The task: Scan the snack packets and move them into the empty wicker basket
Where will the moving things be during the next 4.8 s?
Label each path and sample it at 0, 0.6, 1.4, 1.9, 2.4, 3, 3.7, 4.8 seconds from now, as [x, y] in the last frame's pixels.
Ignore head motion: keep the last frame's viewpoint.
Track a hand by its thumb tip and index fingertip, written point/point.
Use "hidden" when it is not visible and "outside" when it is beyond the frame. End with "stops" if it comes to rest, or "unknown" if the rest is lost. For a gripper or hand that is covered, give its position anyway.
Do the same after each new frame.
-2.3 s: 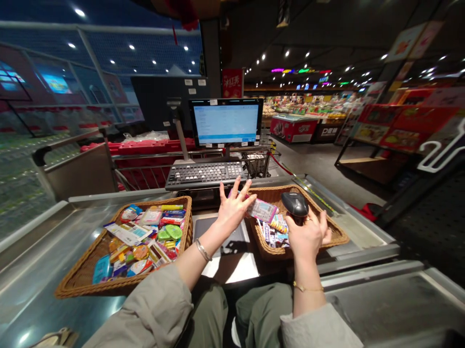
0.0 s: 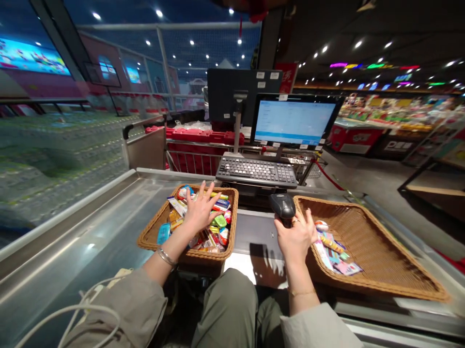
black handheld barcode scanner: [283, 206] [270, 206] [271, 206] [272, 207] [273, 207] [274, 207] [275, 206] [270, 209]
round yellow-orange lollipop: hidden hidden hidden hidden [195, 213] [196, 210] [212, 202] [250, 196]
left hand: [219, 210]/[221, 195] [196, 224]/[202, 212] [193, 230]/[200, 228] [196, 228]/[193, 230] [196, 210]/[192, 214] [193, 209]/[190, 211] [206, 202]/[205, 205] [243, 197]/[241, 200]
right hand: [278, 217]/[282, 215] [266, 214]/[270, 214] [266, 215]/[271, 215] [268, 215]/[272, 215] [268, 215]/[273, 215] [269, 215]/[273, 215] [271, 217]/[275, 215] [269, 221]/[272, 219]

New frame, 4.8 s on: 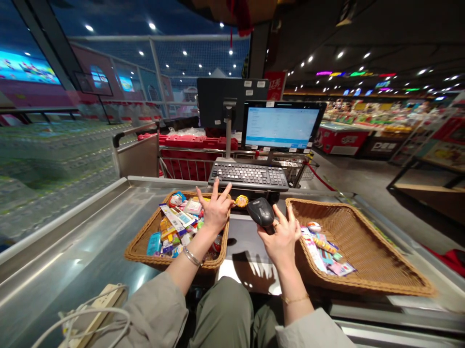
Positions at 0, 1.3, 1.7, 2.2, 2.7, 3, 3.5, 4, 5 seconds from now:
black handheld barcode scanner: [261, 213] [258, 215] [263, 214] [290, 214] [319, 218] [336, 222] [366, 230] [375, 233] [322, 217]
round yellow-orange lollipop: [241, 201] [245, 201] [248, 201] [264, 203] [286, 210] [304, 215] [326, 226] hidden hidden
left hand: [234, 202]/[233, 205] [238, 202]/[236, 205] [241, 202]/[239, 204] [257, 204]/[255, 206] [280, 210]/[277, 212] [296, 215]/[292, 217] [316, 223]/[313, 225] [325, 228]/[331, 223] [285, 227]/[281, 204]
right hand: [261, 226]/[263, 223] [262, 228]/[260, 222] [266, 228]/[265, 222] [289, 226]/[293, 221] [313, 229]/[318, 226] [328, 231]/[332, 232] [355, 238]/[359, 241] [363, 240]/[370, 243] [315, 225]/[320, 226]

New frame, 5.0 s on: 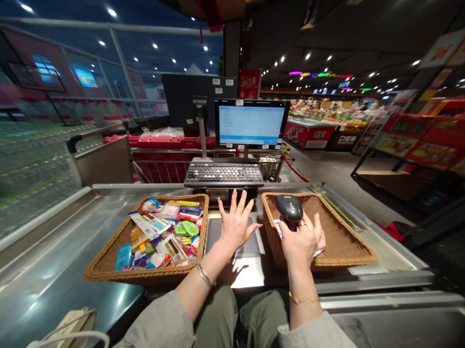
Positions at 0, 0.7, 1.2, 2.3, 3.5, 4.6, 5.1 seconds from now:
black handheld barcode scanner: [289, 209] [248, 211] [233, 211] [230, 212] [233, 212] stops
long yellow-and-white snack packet: [174, 248] hidden hidden [182, 225] [185, 223] [206, 204] [215, 205]
left hand: [258, 222]/[253, 201] [206, 226]/[202, 203] [177, 244]/[184, 230] [176, 218]/[172, 221] [174, 228]/[178, 219] [195, 210]/[196, 203] [205, 210]/[206, 202]
right hand: [283, 217]/[288, 218] [245, 222]/[249, 217] [230, 222]/[235, 218] [228, 222]/[232, 218] [231, 222]/[235, 220] [236, 223]/[238, 221] [238, 227]/[238, 222]

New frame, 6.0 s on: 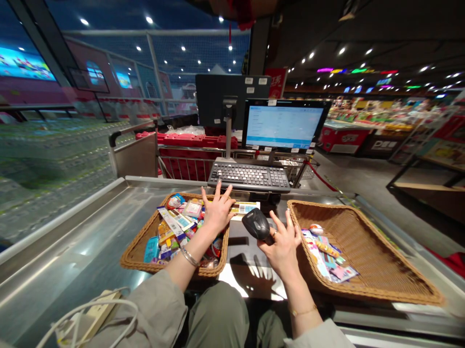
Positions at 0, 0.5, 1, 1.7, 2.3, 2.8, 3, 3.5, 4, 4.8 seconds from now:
black handheld barcode scanner: [256, 224] [256, 225] [257, 225] [278, 224] [306, 225] [329, 229] [337, 231] [348, 235] [365, 239] [365, 239]
long yellow-and-white snack packet: [246, 208] [247, 207] [247, 207] [260, 208] [275, 212] [289, 216] [294, 220] [302, 227] [312, 236] [313, 244]
left hand: [235, 212]/[236, 203] [235, 211]/[238, 202] [236, 211]/[238, 202] [249, 212]/[250, 202] [264, 215]/[266, 204] [277, 218]/[281, 207] [281, 217]/[287, 208] [290, 220]/[298, 214] [304, 221]/[311, 220] [301, 224]/[308, 205]
right hand: [263, 237]/[261, 232] [264, 238]/[261, 234] [264, 238]/[261, 233] [281, 238]/[281, 234] [304, 240]/[308, 235] [325, 243]/[330, 237] [332, 243]/[335, 241] [340, 245]/[344, 243] [353, 247]/[359, 250] [354, 247]/[358, 250]

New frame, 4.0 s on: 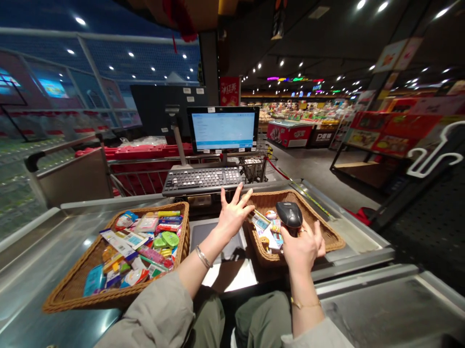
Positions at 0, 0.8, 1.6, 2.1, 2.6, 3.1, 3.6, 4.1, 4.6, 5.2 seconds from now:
black handheld barcode scanner: [289, 215] [290, 214] [240, 213] [221, 216] [215, 217] [210, 217] [210, 218] [212, 217] [214, 217] [217, 217]
long white packet with purple ends: [118, 243] [118, 243] [118, 243] [118, 243] [118, 243] [118, 243] [115, 255] [117, 253] [120, 243] [147, 226]
left hand: [248, 211]/[254, 209] [247, 215]/[249, 197] [199, 223]/[194, 202] [162, 234]/[160, 215] [127, 240]/[131, 225] [120, 247]/[126, 234] [116, 254]/[116, 247] [118, 253]/[118, 248] [115, 242]/[115, 238] [146, 227]/[144, 224]
right hand: [281, 223]/[288, 224] [282, 223]/[287, 225] [235, 223]/[241, 219] [217, 226]/[223, 221] [211, 228]/[217, 224] [207, 227]/[214, 223] [206, 228]/[212, 225] [209, 228]/[215, 223] [210, 228]/[217, 223] [213, 228]/[218, 225]

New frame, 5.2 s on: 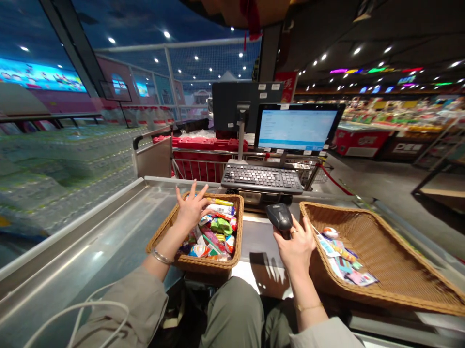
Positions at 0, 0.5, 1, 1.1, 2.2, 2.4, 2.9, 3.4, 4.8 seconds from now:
black handheld barcode scanner: [280, 217] [279, 217] [275, 219] [275, 219] [272, 221] [271, 221] [269, 222] [270, 222] [334, 229]
long white packet with purple ends: [220, 209] [241, 208] [252, 207] [253, 206] [257, 206] [257, 206] [257, 206] [258, 205] [303, 218]
left hand: [212, 208]/[210, 205] [228, 206]/[228, 205] [240, 207]/[237, 204] [241, 207]/[238, 204] [245, 208]/[242, 204] [245, 208]/[242, 204] [245, 207]/[242, 203] [245, 207]/[243, 203] [278, 214]/[276, 209]
right hand: [276, 228]/[280, 225] [277, 229]/[280, 228] [275, 231]/[278, 229] [275, 232]/[277, 229] [273, 236]/[274, 230] [272, 236]/[273, 230] [272, 237]/[272, 230] [273, 237]/[272, 229] [329, 238]/[332, 238]

